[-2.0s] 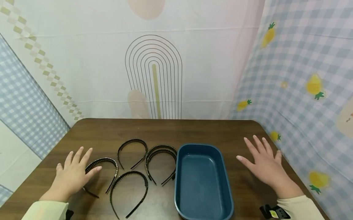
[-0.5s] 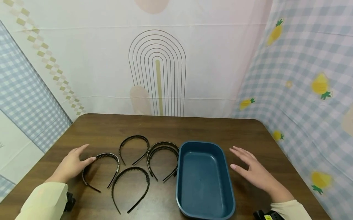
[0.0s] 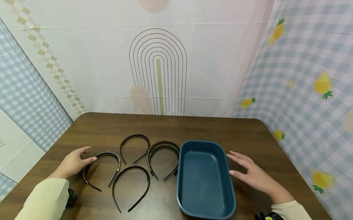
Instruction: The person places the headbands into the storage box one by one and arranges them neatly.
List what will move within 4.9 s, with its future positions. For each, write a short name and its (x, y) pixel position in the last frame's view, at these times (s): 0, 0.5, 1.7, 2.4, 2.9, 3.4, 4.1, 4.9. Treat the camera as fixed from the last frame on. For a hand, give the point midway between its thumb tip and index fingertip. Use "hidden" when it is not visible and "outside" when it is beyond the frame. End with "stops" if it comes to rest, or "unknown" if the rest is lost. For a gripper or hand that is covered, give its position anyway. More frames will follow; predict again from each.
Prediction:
black headband with silver studs: (102, 168) (102, 168) (101, 169) (100, 164) (104, 156) (118, 151) (143, 149) (171, 148)
left hand: (96, 152) (96, 155) (95, 159) (90, 156) (95, 149) (109, 143) (134, 139) (159, 138)

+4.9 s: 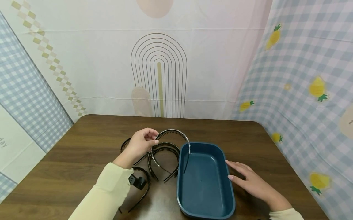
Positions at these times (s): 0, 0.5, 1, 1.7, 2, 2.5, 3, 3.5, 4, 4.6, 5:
black headband with silver studs: (171, 149) (186, 152) (194, 156) (203, 162) (206, 164) (209, 167) (209, 169) (208, 172) (207, 173) (206, 174) (204, 175)
left hand: (160, 139) (174, 141) (183, 143) (195, 148) (198, 149) (201, 151) (201, 154) (201, 156) (200, 157) stops

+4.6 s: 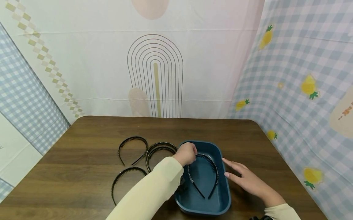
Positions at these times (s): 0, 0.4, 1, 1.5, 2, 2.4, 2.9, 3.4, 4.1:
left hand: (197, 158) (198, 158) (196, 149) (189, 138) (174, 135) (160, 137) (150, 146) (145, 158) (140, 165)

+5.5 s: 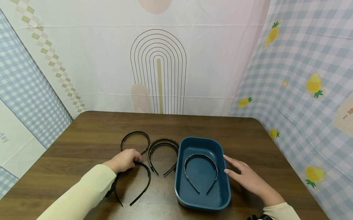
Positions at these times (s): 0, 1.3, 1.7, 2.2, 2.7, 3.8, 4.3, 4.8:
black toothed headband: (132, 181) (134, 177) (137, 172) (144, 163) (156, 158) (184, 153) (196, 155) (201, 158)
left hand: (139, 164) (139, 160) (139, 154) (144, 146) (155, 140) (182, 135) (193, 138) (197, 140)

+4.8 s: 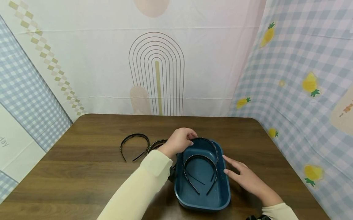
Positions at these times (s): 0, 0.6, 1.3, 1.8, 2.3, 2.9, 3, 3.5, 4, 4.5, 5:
black toothed headband: (200, 158) (203, 164) (202, 169) (201, 173) (201, 176) stops
left hand: (196, 141) (199, 146) (201, 151) (201, 154) (202, 154) (201, 151) (200, 150) (193, 141) (183, 134) (167, 130) (155, 131)

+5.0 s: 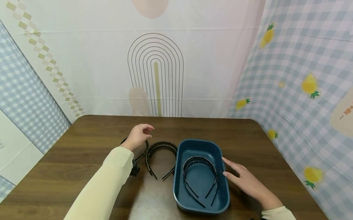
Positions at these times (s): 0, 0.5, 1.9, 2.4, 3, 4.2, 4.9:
dark brown toothed headband: (138, 150) (138, 150) (135, 145) (136, 145) (133, 148) (130, 150) (127, 146)
left hand: (154, 133) (146, 133) (139, 136) (139, 137) (134, 138) (127, 139) (124, 135)

